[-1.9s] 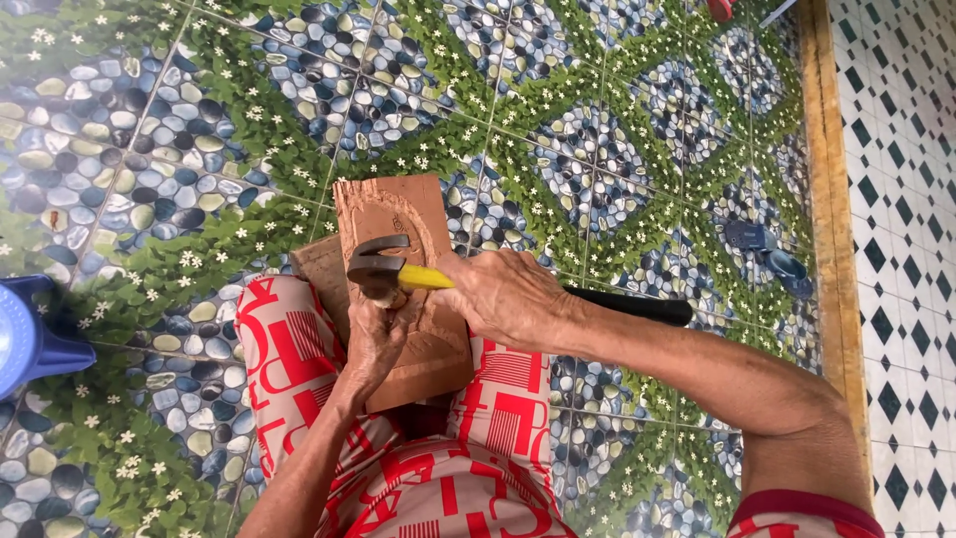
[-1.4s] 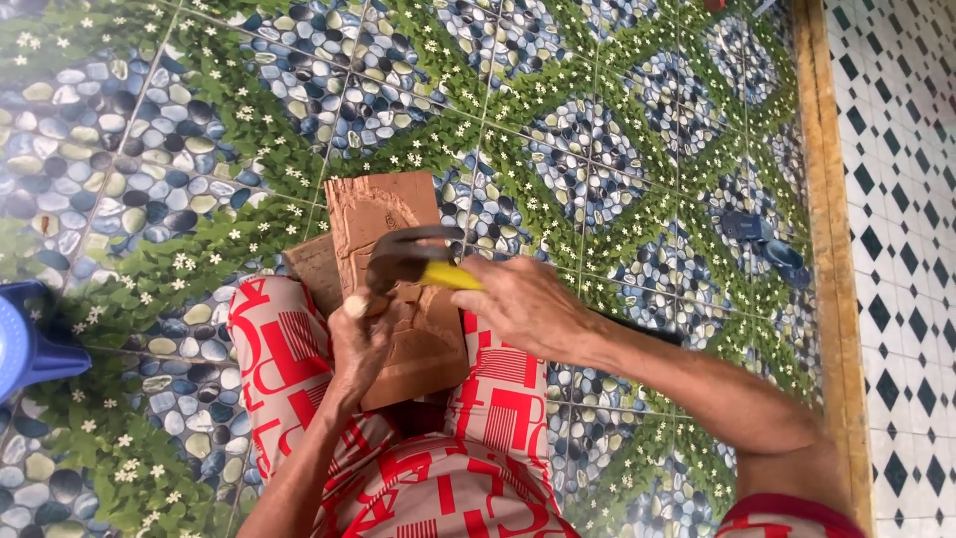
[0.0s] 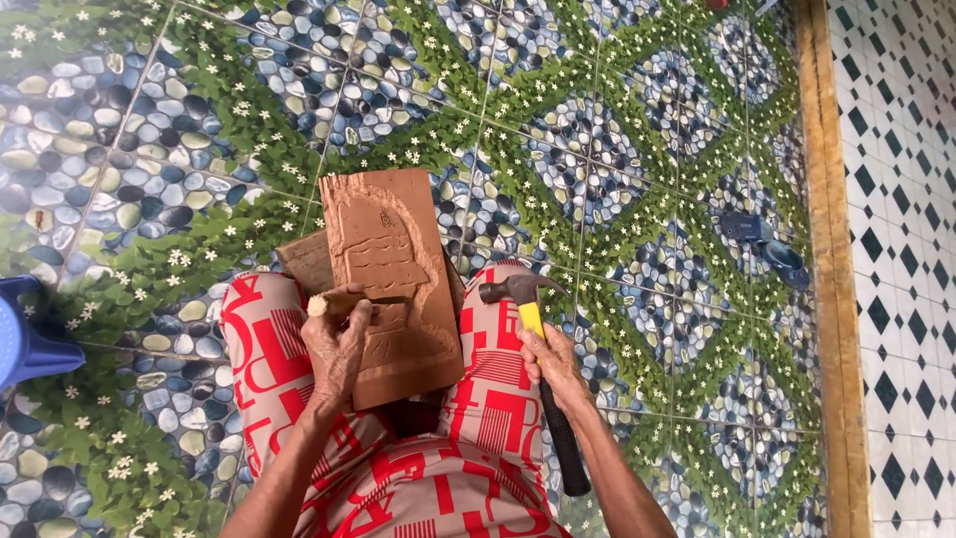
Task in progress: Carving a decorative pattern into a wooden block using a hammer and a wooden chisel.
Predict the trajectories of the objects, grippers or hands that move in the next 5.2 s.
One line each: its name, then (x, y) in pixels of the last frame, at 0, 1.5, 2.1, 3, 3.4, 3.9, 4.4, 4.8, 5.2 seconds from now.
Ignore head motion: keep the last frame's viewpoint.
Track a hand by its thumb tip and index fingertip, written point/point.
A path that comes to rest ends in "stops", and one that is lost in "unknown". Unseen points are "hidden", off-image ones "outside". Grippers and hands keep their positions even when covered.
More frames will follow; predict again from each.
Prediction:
claw hammer with yellow and black handle: (541, 363) (537, 361) (532, 361) (505, 459) (502, 459) (496, 446) (510, 456) (519, 462) (513, 447)
wooden-handled chisel: (353, 302) (381, 319) (411, 353) (415, 349) (414, 348) (421, 345) (425, 343) stops
left hand: (366, 303)/(364, 293) (402, 305)/(382, 324) (422, 366)/(409, 339) (413, 367)/(412, 347) (412, 365)/(412, 350) (450, 348)/(445, 358) (459, 341)/(443, 358) stops
right hand: (525, 330)/(520, 336) (522, 329)/(517, 338) (520, 347)/(516, 346) (510, 456)/(489, 439) (494, 461)/(481, 440) (452, 485)/(472, 426) (494, 446)/(496, 441) (490, 443)/(497, 428) (494, 440)/(502, 456)

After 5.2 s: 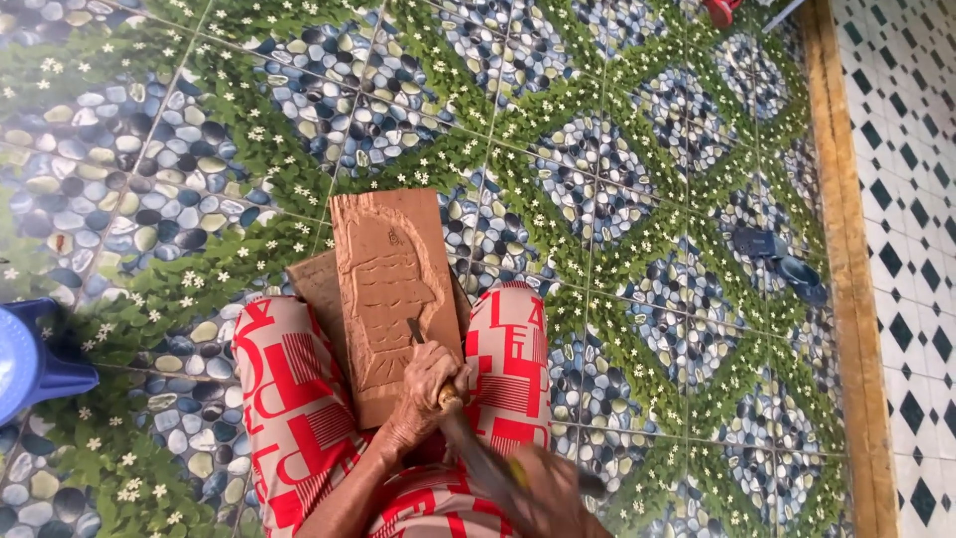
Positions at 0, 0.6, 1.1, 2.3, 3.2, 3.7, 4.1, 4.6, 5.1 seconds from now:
claw hammer with yellow and black handle: (520, 475) (542, 476) (542, 466) (540, 458) (556, 471) (538, 453) (541, 454) (554, 453) (551, 452)
wooden-handled chisel: (432, 365) (441, 370) (443, 371) (447, 358) stops
left hand: (461, 362)/(449, 383) (477, 380)/(465, 393) (477, 377)/(471, 382) (473, 366)/(471, 369) (474, 359)/(470, 368) (473, 354)/(468, 368) (477, 363)/(469, 367) (485, 361)/(481, 368) (477, 373)/(475, 361)
right hand: (501, 468)/(509, 484) (526, 468)/(522, 449) (523, 461)/(529, 438) (523, 453)/(523, 437) (485, 387)/(483, 387) (529, 454)/(526, 447) (527, 456)/(525, 439) (538, 458)/(550, 439) (535, 459)/(553, 433)

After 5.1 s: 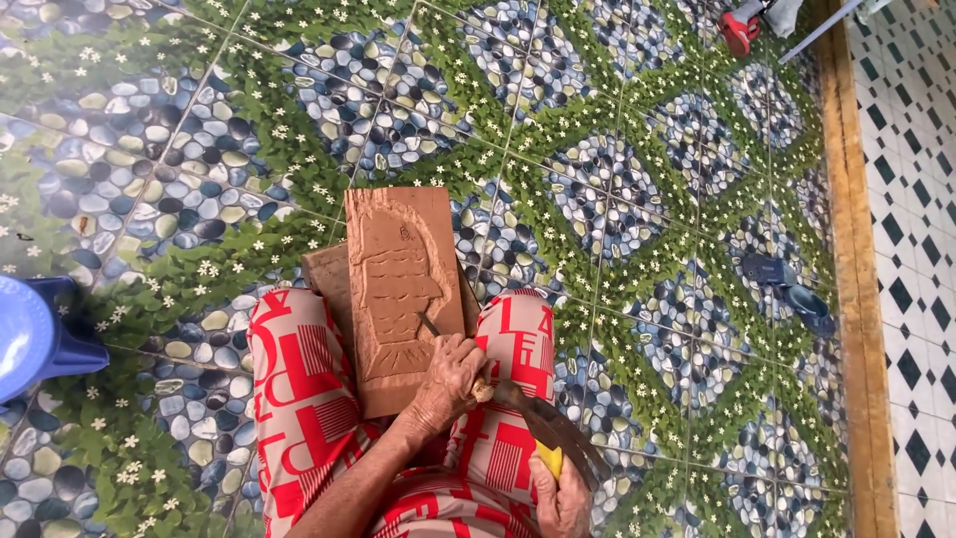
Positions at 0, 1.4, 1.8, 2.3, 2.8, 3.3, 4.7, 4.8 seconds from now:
claw hammer with yellow and black handle: (551, 462) (532, 449) (537, 445) (554, 444) (553, 437) (536, 438) (534, 426) (539, 416)
wooden-handled chisel: (454, 357) (453, 351) (452, 347) (453, 346) (414, 324) (397, 295) (416, 309) (424, 319)
left hand: (481, 377)/(481, 364) (477, 353)/(473, 362) (480, 344)/(474, 356) (476, 352)/(474, 356) (437, 307)/(434, 325) (427, 277)/(400, 300) (447, 293)/(427, 313) (454, 303)/(445, 321)
right hand: (534, 467)/(554, 443) (520, 449)/(512, 416) (522, 435)/(522, 444) (539, 450)/(537, 447) (539, 439)/(536, 440) (524, 442)/(528, 438) (527, 431)/(521, 432) (532, 423)/(526, 418)

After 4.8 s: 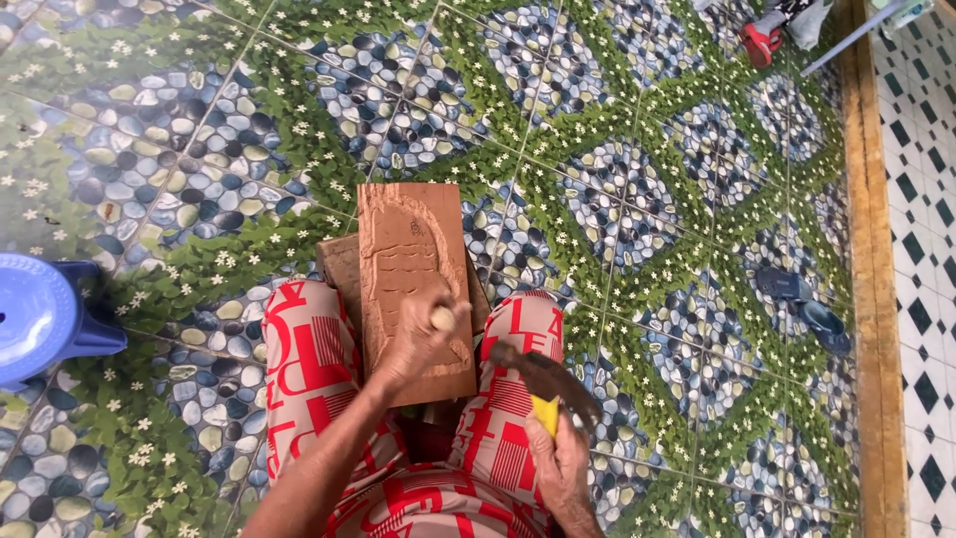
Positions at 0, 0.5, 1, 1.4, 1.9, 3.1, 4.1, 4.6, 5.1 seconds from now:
claw hammer with yellow and black handle: (545, 421) (541, 428) (579, 457) (570, 449) (562, 434) (553, 429) (516, 335) (505, 302) (497, 309)
wooden-handled chisel: (436, 318) (453, 328) (455, 330) (450, 336) (447, 337) (360, 200) stops
grey-brown wooden support board: (347, 275) (347, 275) (347, 275) (347, 275) (347, 275) (347, 275) (347, 275) (347, 275) (336, 240)
left hand: (466, 304)/(457, 321) (485, 321)/(467, 337) (492, 328)/(475, 338) (481, 330)/(464, 343) (477, 329)/(462, 343) (400, 203)/(402, 198) (403, 204)/(406, 191) stops
right hand: (538, 427)/(532, 423) (538, 428)/(532, 423) (508, 375)/(508, 376) (532, 423)/(538, 420) (551, 439)/(539, 439) (543, 405)/(533, 402) (501, 318)/(507, 308) (495, 295)/(497, 288) (492, 310)/(493, 303)

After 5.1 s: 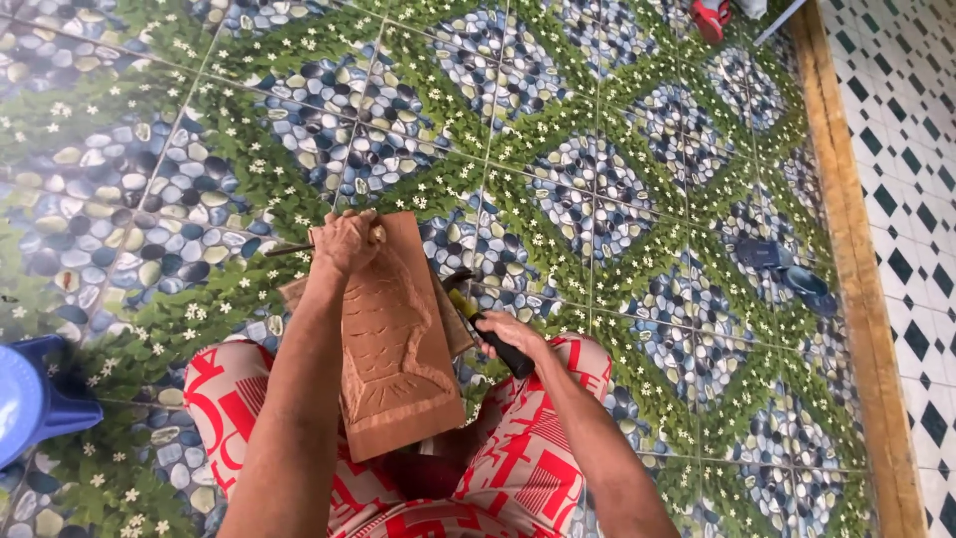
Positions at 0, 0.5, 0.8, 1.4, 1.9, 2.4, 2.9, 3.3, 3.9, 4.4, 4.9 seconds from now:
claw hammer with yellow and black handle: (482, 324) (494, 352) (491, 352) (551, 333) (535, 400) (529, 401) (529, 401) (530, 399) (532, 393) (533, 399) (532, 401)
wooden-handled chisel: (329, 242) (349, 258) (349, 263) (372, 256) (458, 330) (440, 323) (412, 337) (408, 345) (489, 411) (467, 402) (461, 404)
carved reddish wooden block: (390, 332) (408, 352) (411, 352) (404, 356) stops
grey-brown wooden support board: (293, 296) (315, 309) (316, 313) (310, 364) stops
left hand: (376, 240)/(376, 223) (394, 257)/(388, 247) (397, 261)/(395, 246) (410, 272)/(416, 251) (500, 337)/(495, 329) (478, 320)/(462, 326) (361, 270)/(404, 286) (358, 277)/(403, 292) (541, 427)/(531, 425) (508, 409)/(501, 412) (504, 415)/(493, 414)
right hand: (477, 326)/(478, 318) (485, 355)/(485, 347) (483, 352)/(483, 346) (520, 370)/(536, 344) (515, 387)/(519, 410) (506, 386)/(510, 411) (508, 384)/(510, 409) (509, 383)/(510, 406) (529, 392)/(525, 394) (515, 382)/(518, 409) (513, 384)/(512, 409)

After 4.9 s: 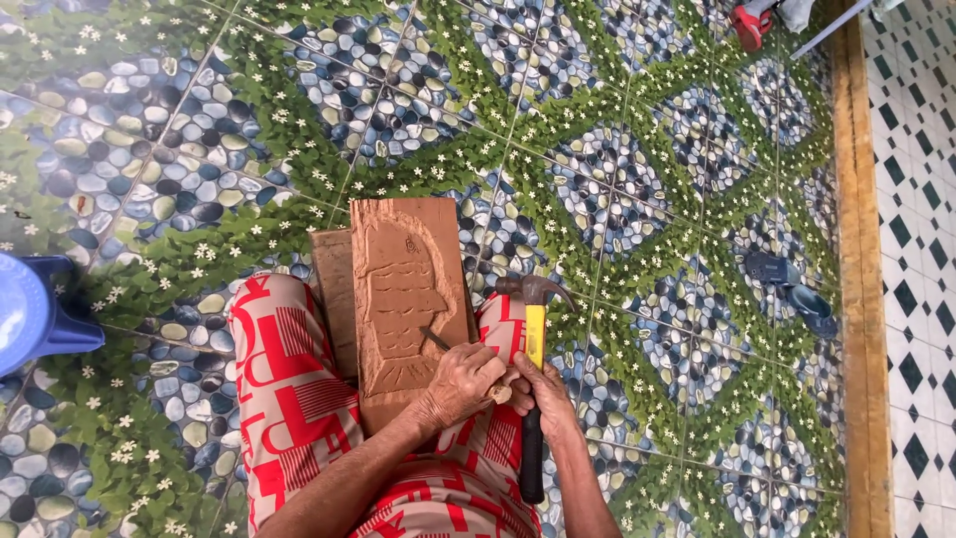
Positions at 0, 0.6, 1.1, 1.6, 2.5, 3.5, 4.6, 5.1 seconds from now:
claw hammer with yellow and black handle: (533, 371) (565, 439) (555, 450) (547, 449) (548, 446) (553, 456) (560, 446) (540, 443)
wooden-handled chisel: (465, 363) (459, 354) (456, 351) (457, 349) (452, 348) (459, 346) (464, 354) (455, 342)
left hand: (506, 379)/(495, 377) (501, 353)/(482, 361) (496, 337)/(477, 356) (490, 334)/(476, 351) (483, 329)/(469, 348) (506, 339)/(489, 350) (502, 355)/(492, 357) (495, 333)/(485, 347)
right hand: (516, 352)/(512, 377) (546, 436)/(535, 443) (540, 456)/(539, 443) (526, 448)/(516, 405) (554, 451)/(542, 403) (537, 464)/(534, 449) (544, 447)/(531, 453) (536, 451)/(531, 468)

